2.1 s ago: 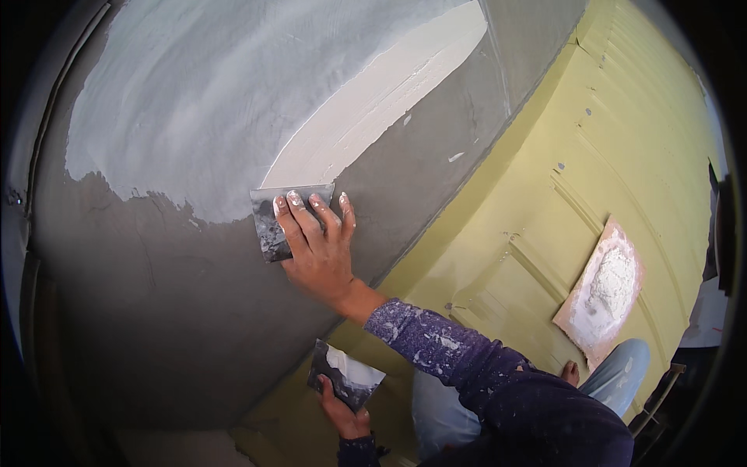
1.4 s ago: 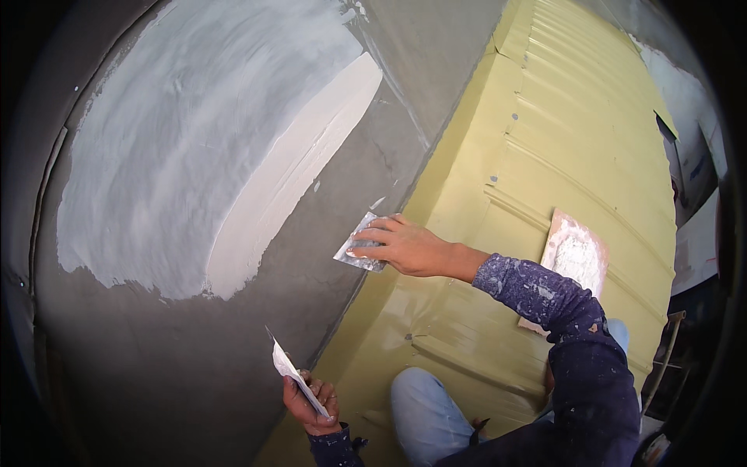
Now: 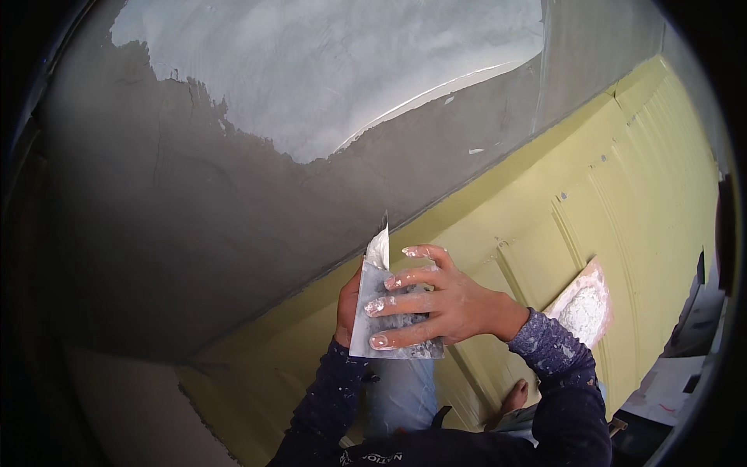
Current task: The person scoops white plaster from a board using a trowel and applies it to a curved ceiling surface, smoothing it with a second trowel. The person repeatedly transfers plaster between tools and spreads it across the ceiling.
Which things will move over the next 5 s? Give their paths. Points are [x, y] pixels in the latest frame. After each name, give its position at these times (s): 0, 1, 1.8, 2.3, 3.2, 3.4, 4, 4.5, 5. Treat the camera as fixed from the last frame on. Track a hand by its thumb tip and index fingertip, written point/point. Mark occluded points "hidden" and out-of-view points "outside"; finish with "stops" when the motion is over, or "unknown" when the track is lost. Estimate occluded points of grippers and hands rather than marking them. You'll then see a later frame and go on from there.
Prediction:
metal plaster scraper blade: [394, 313] [520, 154] [464, 109] [323, 231] [539, 62] [487, 85] [310, 227] [435, 247] [540, 83]
metal scraper blade with plaster: [378, 245] [349, 197] [331, 324] [318, 326] [333, 327] [332, 328] [341, 336] [370, 273] [327, 315]
left hand: [358, 266]/[387, 250] [304, 192]/[314, 178] [306, 318]/[315, 310] [300, 321]/[314, 313] [314, 316]/[329, 318] [316, 321]/[328, 319] [321, 314]/[336, 313] [354, 263]/[379, 250] [312, 306]/[324, 290]
right hand: [412, 323]/[374, 340] [524, 170]/[519, 143] [449, 123]/[470, 106] [330, 254]/[314, 225] [538, 74]/[540, 60] [482, 98]/[488, 76] [319, 253]/[305, 208] [452, 271]/[418, 265] [538, 94]/[541, 80]

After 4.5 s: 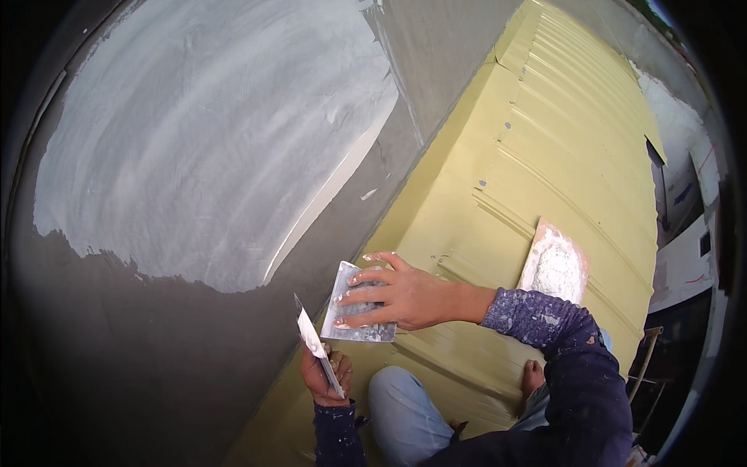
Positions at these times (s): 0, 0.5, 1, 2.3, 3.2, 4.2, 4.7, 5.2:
metal plaster scraper blade: [358, 304] [404, 97] [287, 294] [288, 176] [390, 296] [338, 324] [354, 382] [408, 311]
metal scraper blade with plaster: [317, 347] [307, 393] [308, 413] [307, 413] [341, 348] [307, 420] [346, 367] [358, 345]
left hand: [301, 343]/[315, 325] [290, 391]/[294, 373] [293, 414]/[299, 402] [291, 415]/[299, 409] [310, 339]/[324, 322] [285, 427]/[290, 418] [329, 369]/[347, 353] [331, 352]/[341, 331]
right hand: [386, 316]/[347, 326] [406, 109]/[405, 93] [297, 315]/[281, 280] [298, 201]/[294, 163] [414, 314]/[372, 320] [347, 321]/[338, 321] [369, 396]/[344, 401] [414, 344]/[410, 306]

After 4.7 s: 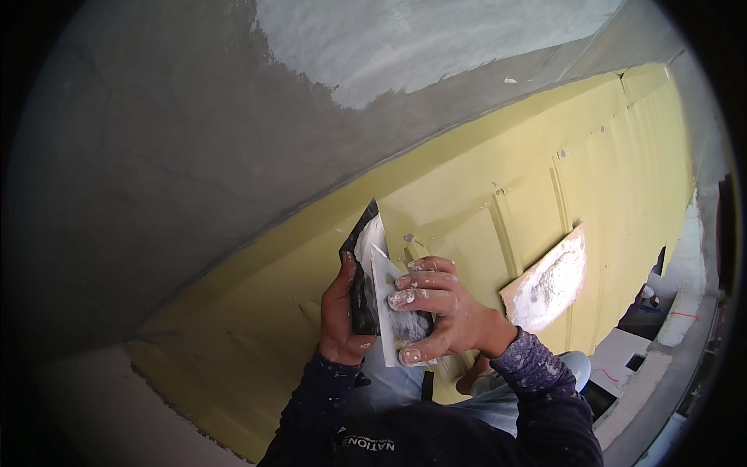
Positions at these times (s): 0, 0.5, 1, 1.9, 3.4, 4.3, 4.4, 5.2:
metal plaster scraper blade: [400, 309] [504, 243] [512, 236] [346, 174] [401, 171] [367, 172] [368, 173] [346, 196]
metal scraper blade with plaster: [364, 266] [406, 248] [435, 284] [312, 328] [303, 332] [299, 340] [296, 343] [310, 356]
left hand: [340, 259]/[374, 246] [367, 241]/[386, 215] [411, 259]/[427, 244] [286, 319]/[302, 309] [280, 325]/[299, 326] [272, 328]/[293, 329] [273, 329]/[293, 328] [287, 336]/[301, 333]
right hand: [404, 331]/[390, 342] [487, 286]/[510, 239] [527, 197]/[506, 208] [379, 161]/[366, 158] [413, 182]/[414, 180] [380, 181]/[395, 196] [379, 181]/[397, 196] [357, 195]/[358, 202]

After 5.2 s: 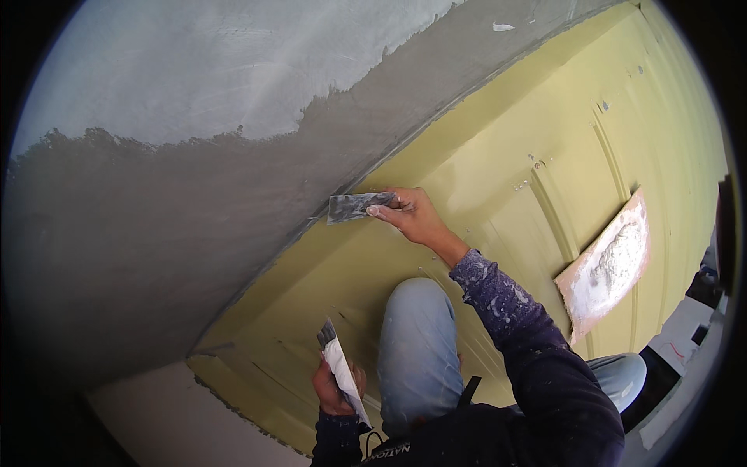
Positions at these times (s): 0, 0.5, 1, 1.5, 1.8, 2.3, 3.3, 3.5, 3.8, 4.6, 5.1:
metal plaster scraper blade: [360, 207] [326, 227] [451, 161] [538, 195] [531, 259] [584, 127] [566, 37] [567, 15] [555, 56] [558, 19] [534, 66]
metal scraper blade with plaster: [342, 371] [339, 371] [347, 368] [368, 283] [399, 248] [431, 247] [482, 267] stops
left hand: [320, 352]/[333, 350] [320, 350]/[332, 348] [328, 351]/[339, 347] [326, 272]/[344, 249] [343, 227]/[363, 200] [399, 236]/[404, 219] [468, 251]/[478, 243] [467, 251]/[478, 245] [468, 249]/[477, 242] [471, 252]/[480, 244] [472, 251]/[482, 246]
right hand: [370, 204]/[375, 210] [350, 230]/[353, 228] [452, 171]/[457, 159] [538, 219]/[524, 183] [541, 312]/[487, 295] [589, 129]/[574, 113] [578, 27]/[567, 27] [581, 8]/[569, 8] [572, 46]/[556, 42] [569, 9]/[558, 13] [549, 57]/[536, 54]

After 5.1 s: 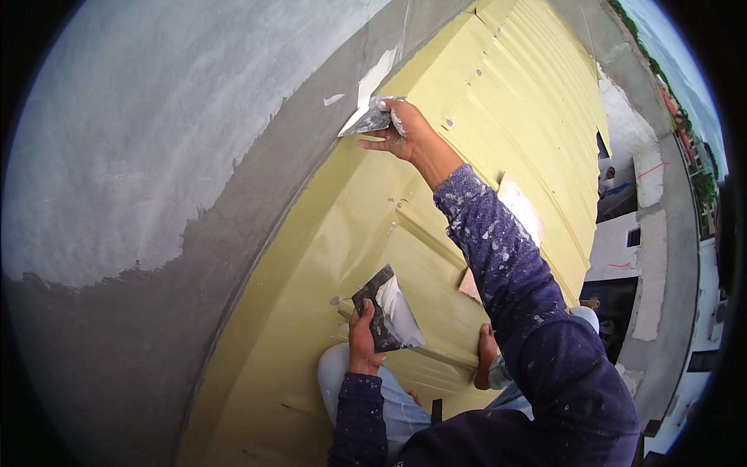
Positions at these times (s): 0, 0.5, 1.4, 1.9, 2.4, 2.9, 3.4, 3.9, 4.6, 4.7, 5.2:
metal plaster scraper blade: [370, 118] [373, 105] [343, 156] [312, 163] [316, 202] [304, 194] [293, 239] [267, 218] [426, 270] [412, 295] [293, 295]
metal scraper blade with plaster: [388, 311] [390, 310] [391, 308] [392, 309] [392, 310] [394, 310] [397, 324] [396, 323] [333, 339] [322, 339] [247, 411]
left hand: [368, 301]/[376, 293] [370, 300]/[379, 293] [372, 298]/[384, 289] [373, 297]/[385, 288] [373, 298]/[385, 289] [373, 297]/[385, 289] [375, 297]/[384, 287] [372, 300]/[383, 291] [291, 326]/[305, 299] [282, 333]/[290, 306] [219, 427]/[218, 413]
right hand: [381, 104]/[371, 105] [383, 89]/[371, 94] [352, 135]/[339, 140] [312, 128]/[304, 140] [326, 184]/[314, 190] [305, 170]/[297, 179] [298, 217]/[288, 226] [278, 194]/[272, 203] [460, 301]/[398, 305] [452, 324]/[392, 334] [302, 296]/[285, 284]

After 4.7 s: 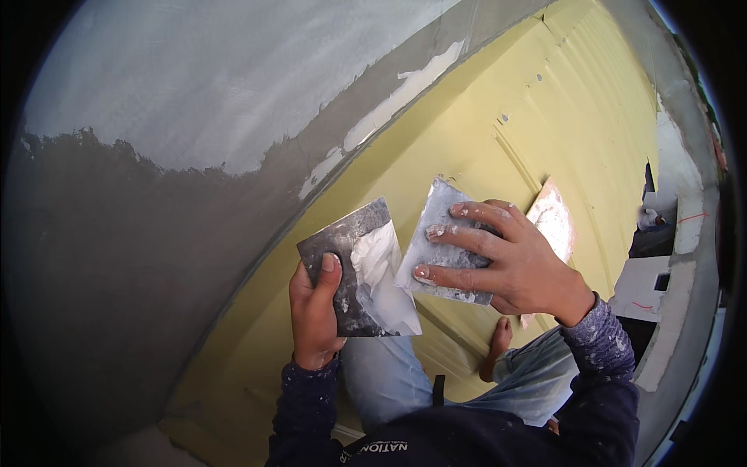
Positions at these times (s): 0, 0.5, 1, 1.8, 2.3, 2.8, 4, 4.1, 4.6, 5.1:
metal plaster scraper blade: [447, 243] [341, 234] [317, 220] [337, 193] [364, 171] [350, 147] [460, 54] [454, 57] [349, 149] [249, 260]
metal scraper blade with plaster: [361, 271] [267, 339] [296, 357] [305, 355] [308, 353] [311, 352] [328, 356] [329, 357] [317, 368] [266, 400]
left hand: [328, 256]/[339, 238] [235, 348]/[237, 338] [265, 360]/[271, 353] [275, 356]/[279, 347] unknown
right hand: [476, 281]/[424, 270] [350, 235]/[335, 224] [328, 213]/[315, 210] [348, 183]/[336, 183] [378, 154]/[361, 152] [361, 127]/[354, 130] [449, 65]/[460, 57] [443, 68]/[456, 60] [333, 171]/[354, 148] [238, 279]/[260, 246]

